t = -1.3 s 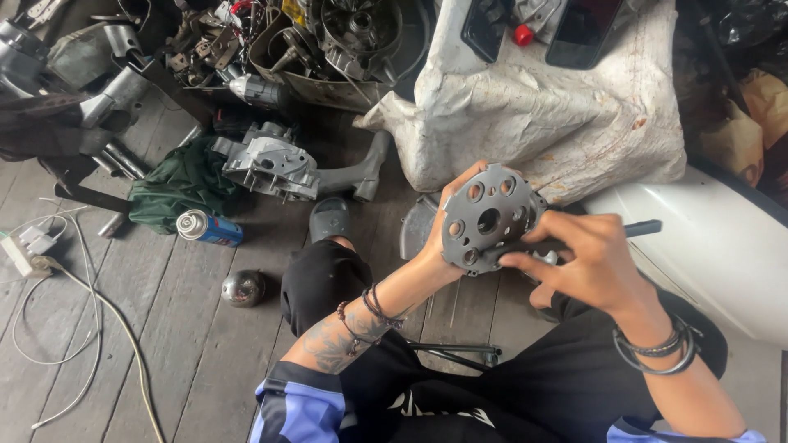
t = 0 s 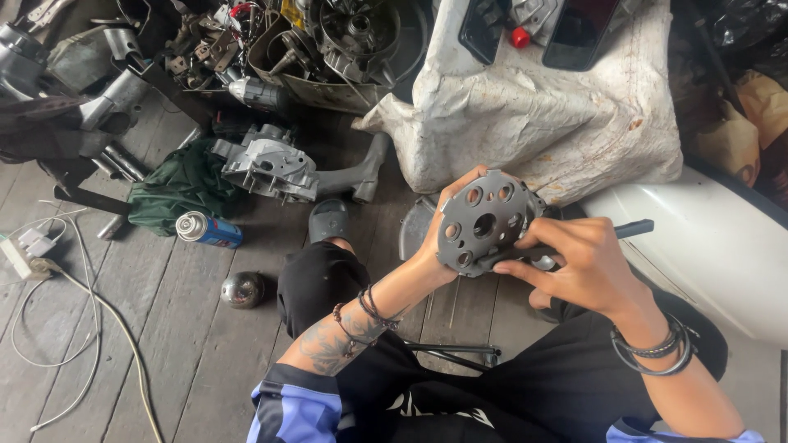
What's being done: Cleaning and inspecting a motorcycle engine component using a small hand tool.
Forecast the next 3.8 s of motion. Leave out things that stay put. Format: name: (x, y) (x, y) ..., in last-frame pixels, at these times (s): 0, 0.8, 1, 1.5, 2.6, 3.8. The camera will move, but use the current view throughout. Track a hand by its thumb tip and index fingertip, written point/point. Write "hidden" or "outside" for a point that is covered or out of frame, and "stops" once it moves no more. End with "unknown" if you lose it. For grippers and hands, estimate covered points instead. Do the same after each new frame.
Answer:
round perforated metal clutch plate: (484, 224) (485, 228) (488, 227) (493, 220) outside outside
long black hand tool: (569, 244) (571, 243) (580, 235) (591, 197) outside outside
left hand: (507, 196)/(515, 197) (494, 191)/(516, 195) (495, 192)/(517, 194) (501, 189)/(513, 186) outside/(382, 425) (347, 441)/(406, 393)
right hand: (503, 269)/(526, 251) (492, 269)/(518, 248) (503, 250)/(530, 230) (570, 189)/(588, 177) outside/(576, 427) outside

